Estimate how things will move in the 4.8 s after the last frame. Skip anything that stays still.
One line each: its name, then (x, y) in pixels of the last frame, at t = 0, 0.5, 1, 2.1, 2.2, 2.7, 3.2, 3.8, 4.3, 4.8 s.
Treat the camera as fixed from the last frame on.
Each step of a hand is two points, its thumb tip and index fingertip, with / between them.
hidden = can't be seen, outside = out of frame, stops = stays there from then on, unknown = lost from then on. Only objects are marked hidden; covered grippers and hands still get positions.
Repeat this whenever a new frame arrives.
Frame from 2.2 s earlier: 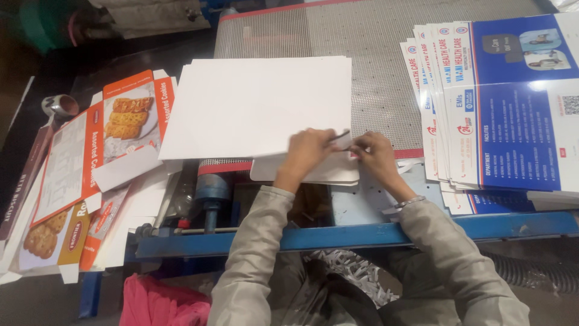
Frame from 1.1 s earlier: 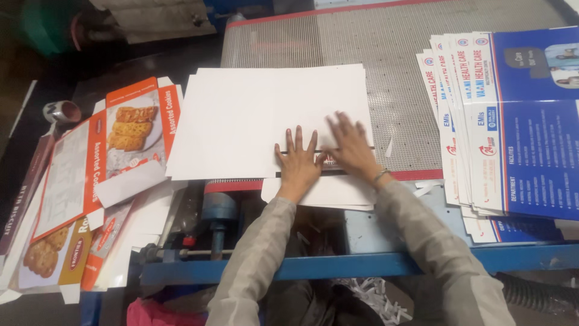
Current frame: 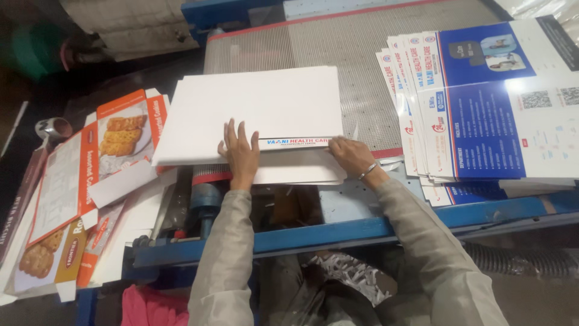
blue and white printed folder: (252, 116) (367, 108) (494, 100) (467, 97) stops
blue and white printed folder: (299, 169) (299, 169) (299, 169) (252, 112) stops
left hand: (257, 132)/(243, 122) (323, 166)/(308, 132) (341, 192)/(332, 156) (328, 158)/(328, 152) (328, 158)/(328, 153) (325, 155)/(327, 150) (326, 158)/(329, 152) (322, 161)/(329, 155) (328, 156)/(329, 152) (327, 158)/(331, 154)

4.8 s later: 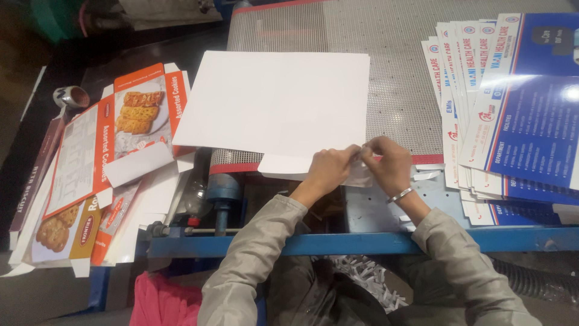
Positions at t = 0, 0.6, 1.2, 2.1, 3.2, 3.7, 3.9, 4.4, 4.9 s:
blue and white printed folder: (276, 102) (267, 106) (269, 108) (273, 100) (272, 109) (536, 39) (540, 54) (554, 111) (554, 111)
left hand: (354, 156)/(358, 151) (345, 136)/(343, 134) (339, 144)/(327, 130) (332, 146)/(326, 116) (276, 130)/(261, 113) (336, 194)/(335, 139) (334, 204)/(342, 154) (328, 160)/(337, 152) (339, 151)/(347, 145)
right hand: (365, 150)/(369, 149) (368, 150)/(368, 140) (366, 157)/(371, 155) (303, 145)/(314, 113) (348, 151)/(349, 146) outside unknown

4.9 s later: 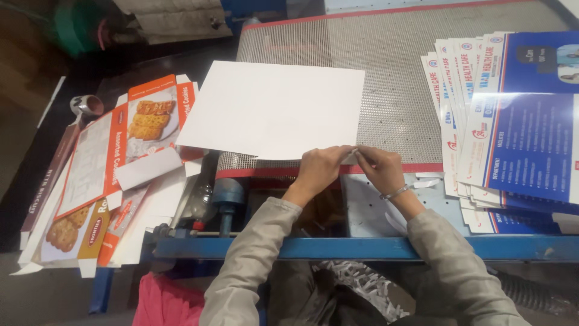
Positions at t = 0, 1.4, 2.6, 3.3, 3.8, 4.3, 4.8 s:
blue and white printed folder: (276, 110) (273, 109) (262, 108) (282, 119) (283, 119) (283, 115) (290, 112)
left hand: (342, 155)/(350, 150) (345, 154)/(348, 151) (336, 139)/(336, 139) (338, 152)/(325, 127) (334, 151)/(324, 128) (333, 150)/(327, 128) (327, 148)/(326, 128)
right hand: (358, 153)/(356, 147) (355, 152)/(355, 145) (377, 155)/(377, 145) (376, 157)/(379, 160) (378, 152)/(384, 146) (335, 121)/(347, 94) (330, 160)/(338, 130)

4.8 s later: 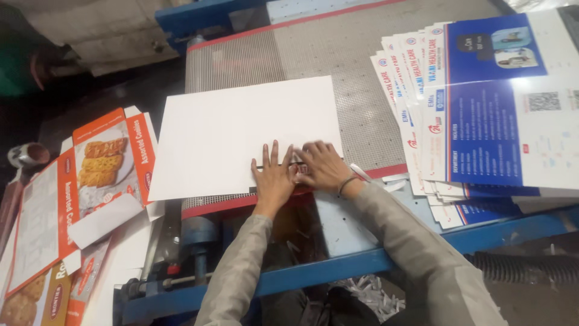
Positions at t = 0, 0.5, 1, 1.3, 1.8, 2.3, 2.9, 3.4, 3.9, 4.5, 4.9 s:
blue and white printed folder: (248, 138) (250, 149) (285, 71) (475, 64) (501, 111) (493, 106) hidden hidden hidden hidden hidden
stack of blue and white printed folders: (489, 116) (489, 116) (489, 116) (489, 116) (489, 116) (474, 114) (480, 101) (425, 108) (402, 123) (396, 144) (382, 136)
left hand: (292, 167)/(288, 146) (234, 178)/(209, 170) (280, 203)/(252, 189) (343, 166)/(321, 153) (434, 144)/(392, 135) (440, 144)/(391, 125) (430, 152)/(390, 127) (404, 143)/(360, 57) (390, 137)/(386, 54) (383, 150)/(374, 77) (382, 133)/(370, 80)
right hand: (296, 179)/(299, 147) (325, 218)/(330, 187) (422, 130)/(421, 125) outside outside (558, 128)/(554, 148) outside (560, 107)/(568, 41) (497, 134)/(506, 65) outside outside

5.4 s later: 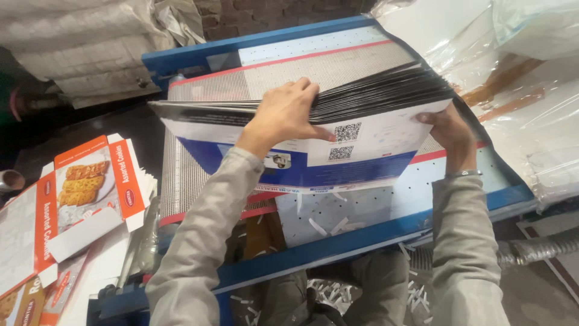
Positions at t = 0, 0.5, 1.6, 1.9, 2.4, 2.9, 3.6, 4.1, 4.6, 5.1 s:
stack of blue and white printed folders: (312, 136) (311, 131) (306, 137) (307, 128) (318, 126) (318, 130) (311, 131) (324, 129) (316, 129) (315, 133)
left hand: (329, 140)/(311, 98) (342, 137)/(328, 84) (356, 142)/(365, 79) (307, 113)/(298, 83) (320, 122)/(312, 77) (323, 133)/(324, 73) (318, 118)/(313, 82) (228, 102)/(215, 84) (206, 108)/(190, 85) (203, 109)/(193, 92)
right hand: (421, 116)/(421, 80) (426, 112)/(427, 89) (396, 137)/(409, 87) (398, 118)/(422, 81) (392, 121)/(412, 84) (520, 55)/(492, 48) (448, 134)/(455, 71) (428, 115)/(436, 95) (416, 115)/(423, 89) (419, 117)/(425, 96)

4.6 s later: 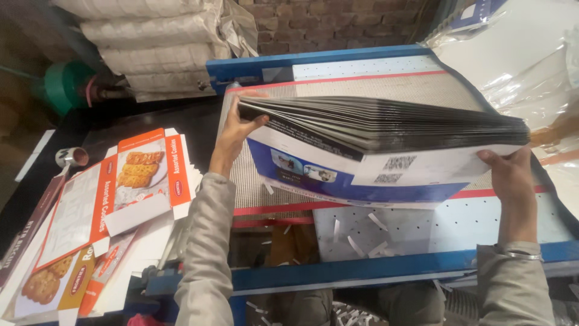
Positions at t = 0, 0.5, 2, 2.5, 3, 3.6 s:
stack of blue and white printed folders: (371, 152) (370, 157) (389, 152) (389, 155) (387, 155) (392, 164)
left hand: (268, 119)/(257, 97) (265, 119)/(257, 103) (416, 163)/(411, 105) (421, 160)/(404, 131) (415, 161)/(399, 133) (416, 171)/(396, 142)
right hand: (479, 152)/(490, 127) (484, 155)/(492, 134) (518, 159)/(533, 139) (506, 203)/outside (458, 162)/(512, 145) (479, 190)/(525, 162)

